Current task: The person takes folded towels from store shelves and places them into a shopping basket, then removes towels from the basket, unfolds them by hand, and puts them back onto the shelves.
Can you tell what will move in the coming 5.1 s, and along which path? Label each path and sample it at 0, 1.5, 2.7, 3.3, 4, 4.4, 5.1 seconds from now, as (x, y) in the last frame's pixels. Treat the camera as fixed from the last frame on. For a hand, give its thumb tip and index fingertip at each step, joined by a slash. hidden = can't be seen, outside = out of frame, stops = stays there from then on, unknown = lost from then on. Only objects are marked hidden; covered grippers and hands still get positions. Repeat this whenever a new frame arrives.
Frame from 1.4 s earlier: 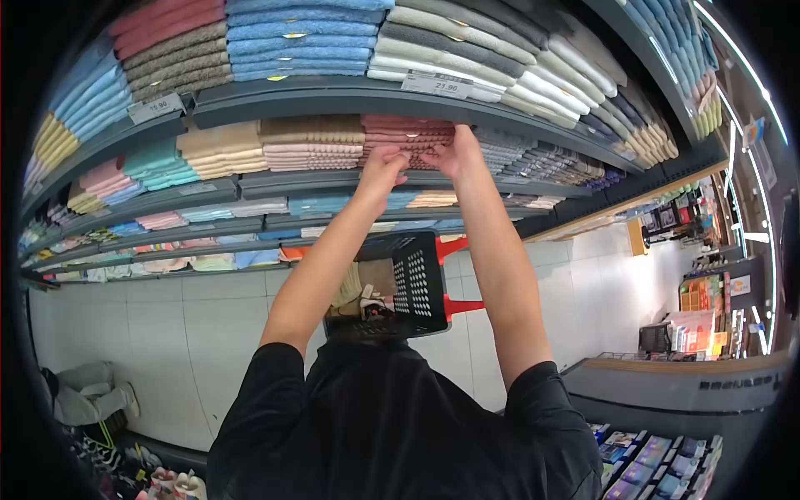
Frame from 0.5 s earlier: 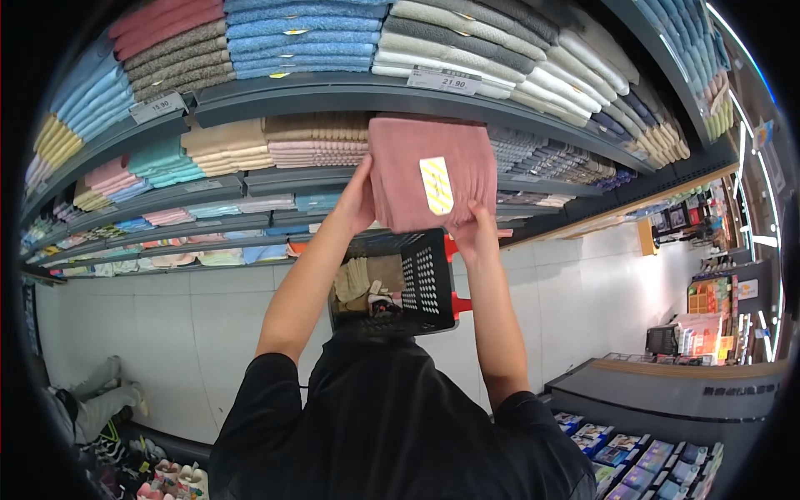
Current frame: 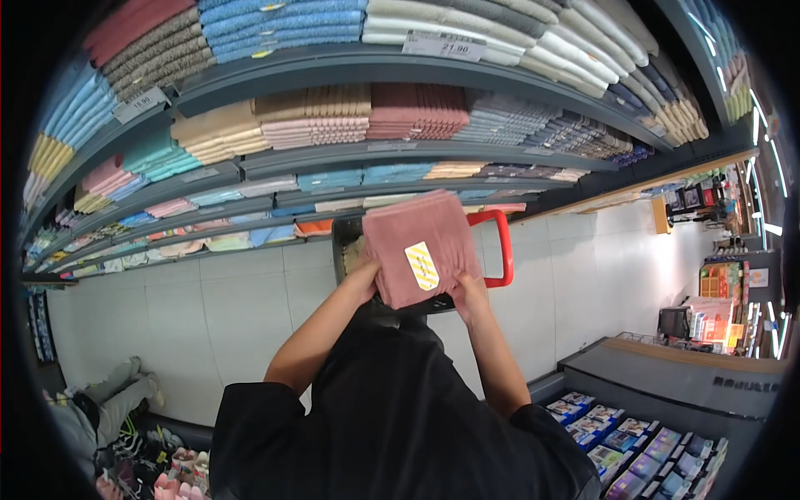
stack of dusty pink folded towels: (420, 247) (395, 249) (389, 273) stops
black shopping basket with red handle: (354, 250) (354, 250) (431, 255) (441, 257) (458, 255) (465, 246) (450, 251)
left hand: (389, 251)/(389, 239) (371, 253)/(373, 248) (377, 292)/(377, 290) (380, 291)/(378, 290) (393, 295)/(389, 287) (468, 275)/(472, 255) (410, 296)/(408, 281)
right hand: (457, 271)/(459, 252) (425, 265)/(430, 258) (503, 262)/(506, 251) (513, 260)/(513, 250) (533, 259)/(535, 246) (531, 260)/(535, 246) (528, 260)/(530, 252)

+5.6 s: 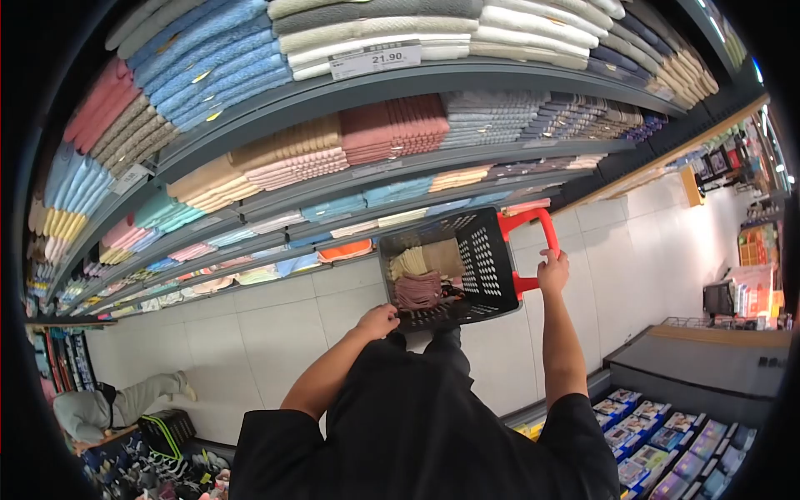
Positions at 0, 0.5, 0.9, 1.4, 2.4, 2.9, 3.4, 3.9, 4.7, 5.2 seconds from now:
black shopping basket with red handle: (449, 270) (455, 271) (467, 276) (490, 274) (528, 279) (544, 275) (550, 271) (562, 266) (555, 267) (538, 263)
left hand: (398, 322)/(394, 313) (378, 328)/(374, 326) (385, 326)/(386, 324) (413, 316)/(414, 315) (466, 324)/(461, 322) (471, 337)/(466, 335) (472, 337)/(466, 335) (483, 327)/(476, 325) (486, 324)/(480, 322) (470, 322)/(465, 321)
right hand: (545, 264)/(545, 253) (545, 264)/(544, 254) (546, 266)/(545, 256) (550, 267)/(545, 261) (559, 266)/(555, 254) (582, 258)/(577, 246) (592, 254)/(588, 242) stops

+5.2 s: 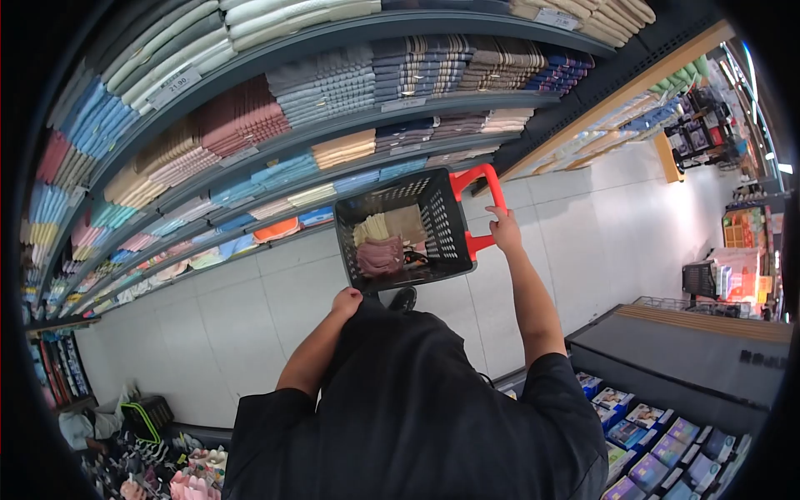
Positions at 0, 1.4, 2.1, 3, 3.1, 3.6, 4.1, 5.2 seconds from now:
gray-blue towels with cream stripes: (419, 49) (419, 49) (419, 56) (438, 140) (434, 168) (425, 270) (413, 236) (405, 226)
black shopping basket with red handle: (404, 231) (429, 205) (429, 205) (429, 205) (429, 205) (429, 205) (429, 205) (411, 223)
left hand: (361, 296)/(359, 294) (421, 66)/(401, 65) (415, 54)/(411, 64) (427, 163)/(411, 150) (425, 187)/(414, 174) (412, 269)/(412, 271) (395, 241)/(386, 237) (371, 287)/(369, 285)
right hand: (493, 224)/(489, 209) (464, 47)/(457, 57) (458, 37)/(448, 42) (498, 144)/(481, 139) (494, 166)/(478, 159) (459, 258)/(453, 261) (444, 237)/(442, 233) (448, 268)/(455, 259)

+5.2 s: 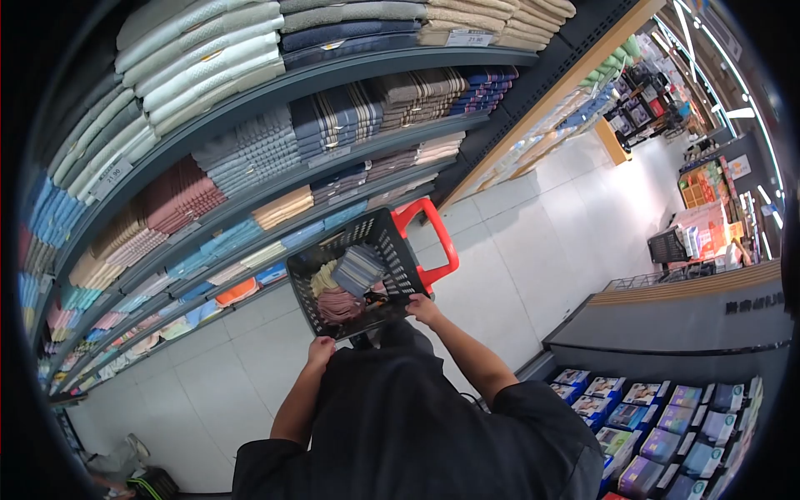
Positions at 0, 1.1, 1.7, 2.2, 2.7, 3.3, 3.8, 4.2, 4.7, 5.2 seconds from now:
black shopping basket with red handle: (355, 275) (355, 283) (354, 288) (378, 279) (387, 272) (374, 270) (364, 277) (359, 280) (369, 279) (419, 255)
left hand: (334, 339)/(332, 337) (325, 348)/(325, 353) (338, 346)/(335, 347) (312, 228)/(294, 213) (270, 128)/(249, 87) (268, 128)/(249, 89) (266, 131)/(246, 91) (265, 133)/(244, 93) (268, 130)/(248, 92) (295, 138)/(267, 101)
right hand: (405, 307)/(410, 296) (440, 238)/(448, 235) (439, 241)/(447, 236) (439, 240)/(446, 235) (440, 243)/(445, 237) (439, 239)/(443, 235) (438, 238)/(442, 236) (439, 239)/(445, 235) (438, 240)/(444, 236) (436, 242)/(434, 242)

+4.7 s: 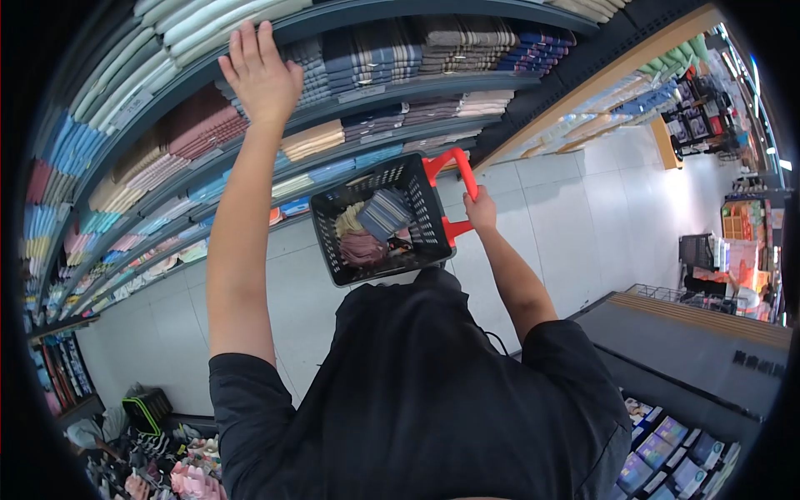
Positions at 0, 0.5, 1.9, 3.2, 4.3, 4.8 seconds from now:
black shopping basket with red handle: (381, 221) (379, 220) (396, 213) stops
left hand: (292, 60)/(270, 23) (316, 68)/(286, 30) (424, 263)/(414, 261) (422, 265)/(414, 265) (423, 262)/(415, 261) (426, 252)/(419, 252)
right hand: (465, 196)/(473, 193) (462, 197)/(461, 197) (493, 182)/(493, 182) (511, 48)/(495, 52) (537, 49)/(527, 53) (558, 31)/(543, 40)

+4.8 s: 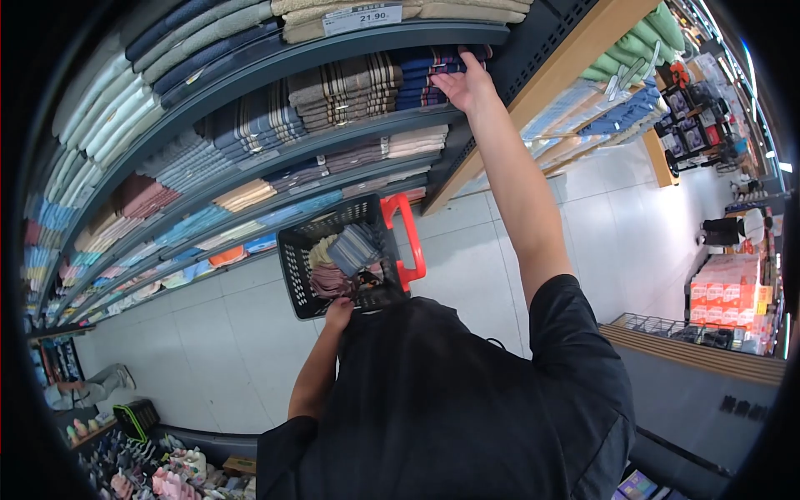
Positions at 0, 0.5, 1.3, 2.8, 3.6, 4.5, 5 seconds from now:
navy towels with pink stripes: (440, 60) (440, 63) (447, 85) (322, 290) (321, 264) (325, 274) (314, 280)
left hand: (352, 303)/(348, 301) (350, 312)/(346, 310) (398, 133)/(387, 128) (303, 306)/(311, 295) (269, 265)/(299, 257) (293, 280)/(289, 269) (294, 301)/(296, 297)
right hand: (459, 48)/(454, 63) (446, 52)/(448, 60) (455, 100)/(455, 92) (349, 271)/(356, 266) (354, 259)/(353, 248) (358, 268)/(371, 258) (335, 134)/(338, 129)

